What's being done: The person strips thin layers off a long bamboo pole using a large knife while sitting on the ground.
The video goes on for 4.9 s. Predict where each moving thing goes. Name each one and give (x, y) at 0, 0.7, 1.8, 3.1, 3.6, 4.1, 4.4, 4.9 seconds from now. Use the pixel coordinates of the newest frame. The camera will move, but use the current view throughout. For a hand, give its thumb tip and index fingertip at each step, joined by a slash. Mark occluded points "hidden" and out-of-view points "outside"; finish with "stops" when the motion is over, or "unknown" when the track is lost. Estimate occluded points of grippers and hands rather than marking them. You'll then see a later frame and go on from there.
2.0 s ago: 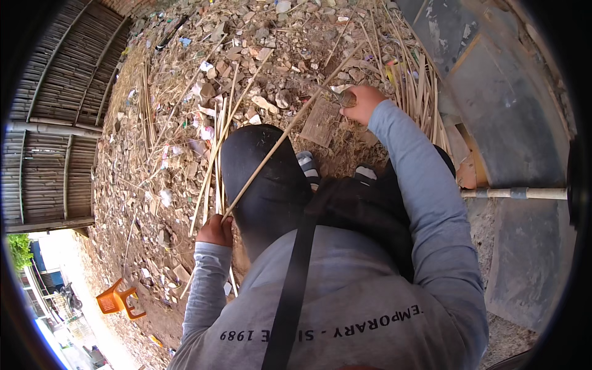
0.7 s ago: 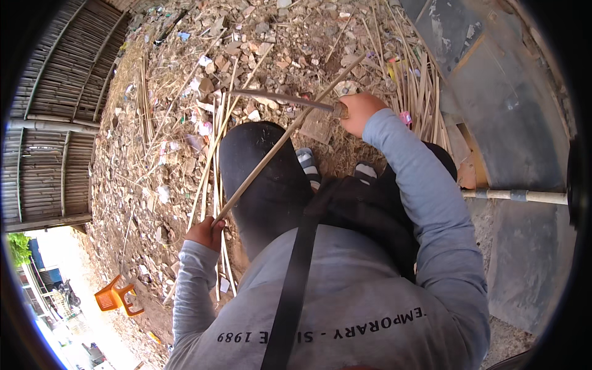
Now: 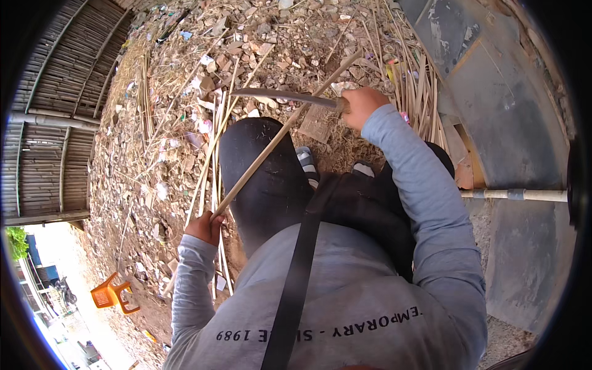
long flat bamboo strip: (263, 156) (260, 157) (258, 159) (264, 151) (266, 142) (274, 140) stops
large curved knife: (291, 96) (303, 80) (340, 66) (370, 60) (359, 34) (282, 114) (273, 121) (282, 108)
left hand: (221, 215)/(213, 221) (215, 217)/(209, 220) (216, 208)/(207, 212) (215, 212)/(209, 214) (226, 213)/(222, 219) (240, 208)/(227, 212) stops
right hand: (348, 112)/(348, 101) (353, 107)/(353, 95) (380, 96)/(381, 85) (396, 86)/(399, 81) (375, 79)/(383, 72) (339, 121)/(339, 111) (334, 123)/(333, 113) (333, 120)/(333, 112)

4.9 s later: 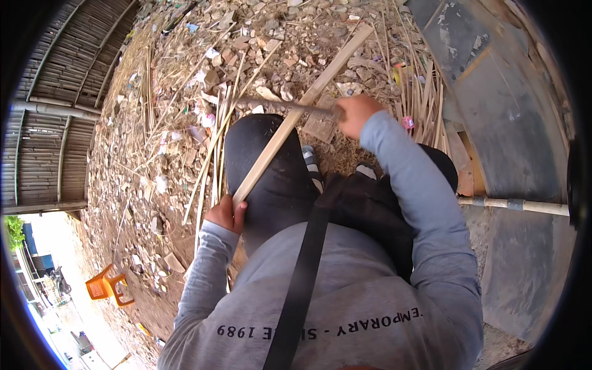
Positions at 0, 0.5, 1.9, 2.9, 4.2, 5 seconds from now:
large curved knife: (290, 105) (301, 91) (293, 80) (302, 82) (306, 88) (290, 88)
right hand: (340, 120)/(341, 113) (350, 116)/(350, 107) (343, 108)/(343, 98) (350, 111)/(347, 103) (354, 110)/(355, 100) (346, 114)/(347, 99)

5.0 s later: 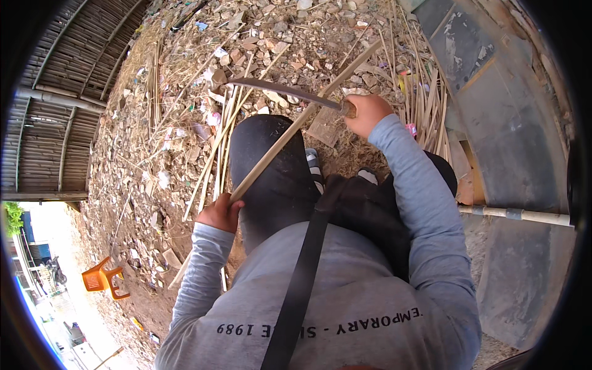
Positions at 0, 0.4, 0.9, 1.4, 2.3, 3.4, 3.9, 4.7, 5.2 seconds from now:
long flat bamboo strip: (278, 147) (277, 144) (284, 148) (281, 147) (278, 152) (274, 152) (277, 145) (289, 151) (287, 150)
large curved knife: (292, 92) (280, 113) (275, 127) (310, 75) (307, 103) (309, 77) (302, 75) (315, 82) (304, 108)
left hand: (242, 202)/(228, 202) (243, 200)/(235, 202) (247, 202)/(234, 210) (247, 195)/(235, 205) (237, 208)/(228, 215) (237, 203)/(229, 209) (237, 200)/(229, 206) (241, 208)/(228, 216) (242, 208)/(229, 215)
right hand: (347, 118)/(348, 104) (340, 127)/(338, 112) (336, 137)/(335, 123) (352, 108)/(353, 100) (350, 117)/(348, 105) (351, 117)/(351, 108) (351, 105)/(353, 96) (367, 108)/(367, 96) (360, 120)/(362, 110)

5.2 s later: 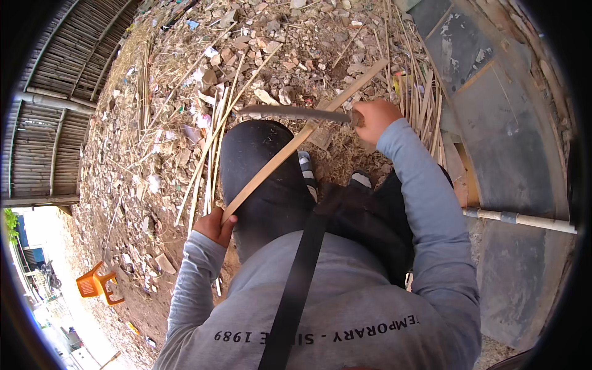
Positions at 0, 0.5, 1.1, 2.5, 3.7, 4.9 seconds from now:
long flat bamboo strip: (282, 155) (281, 157) (280, 153) (285, 151) (292, 132) (293, 134)
large curved knife: (301, 112) (318, 93) (319, 79) (370, 46) (350, 96) (300, 90)
left hand: (236, 216)/(223, 223) (238, 216)/(221, 221) (241, 214)/(224, 217) (233, 209)/(223, 204) (231, 222)/(229, 229) (237, 212)/(232, 222)
right hand: (359, 125)/(361, 115) (361, 119)/(369, 103) (355, 109)/(361, 102) (362, 103)/(358, 98) (348, 117)/(357, 99) (348, 118)/(352, 110)

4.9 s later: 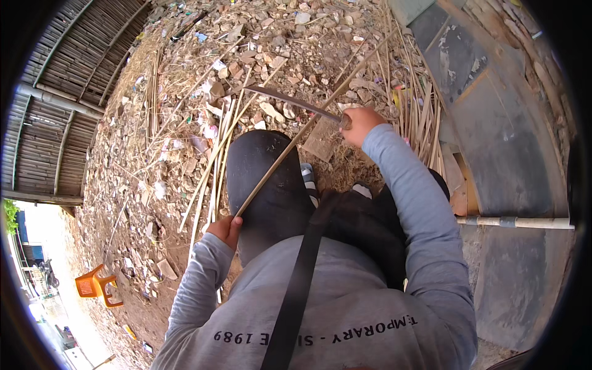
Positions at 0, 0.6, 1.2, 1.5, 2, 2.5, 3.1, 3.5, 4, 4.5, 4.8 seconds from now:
long flat bamboo strip: (292, 144) (299, 143) (294, 146) (296, 144) (299, 146) (300, 146) (299, 141) (301, 138) (299, 141) (303, 136) (299, 135)
large curved knife: (299, 103) (315, 97) (295, 118) (304, 101) (311, 112) (329, 87) (330, 80) (293, 117) (280, 130) (286, 127) (277, 136)
right hand: (344, 129)/(348, 121) (353, 130)/(354, 121) (342, 137)/(344, 126) (349, 133)/(350, 124) (359, 128)/(360, 123) (366, 121)/(367, 115) (371, 117)/(373, 108) (343, 138)/(349, 126) (337, 143)/(338, 135) (337, 143)/(339, 135) (333, 147)/(334, 138)

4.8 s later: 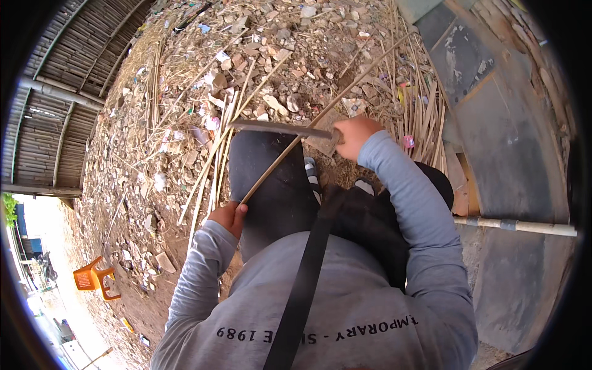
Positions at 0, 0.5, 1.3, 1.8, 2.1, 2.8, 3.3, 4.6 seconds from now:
long flat bamboo strip: (307, 129) (315, 134) (305, 134) (303, 128) (304, 130) (303, 126) (300, 124) (292, 134)
large curved knife: (285, 129) (299, 118) (288, 112) (290, 119) (275, 140) (275, 132) (304, 96) (315, 94)
left hand: (245, 204)/(238, 211) (248, 204)/(237, 210) (242, 216)/(237, 223) (239, 215)/(229, 223) (239, 212)/(230, 221) (239, 210)/(233, 220) (239, 209)/(234, 221) (240, 212)/(238, 219)
right hand: (341, 143)/(342, 133) (346, 143)/(347, 133) (343, 139)/(345, 121) (342, 136)/(344, 119) (333, 141)/(335, 130) (337, 136)/(338, 127) (346, 128)/(349, 120) (347, 125)/(350, 118)

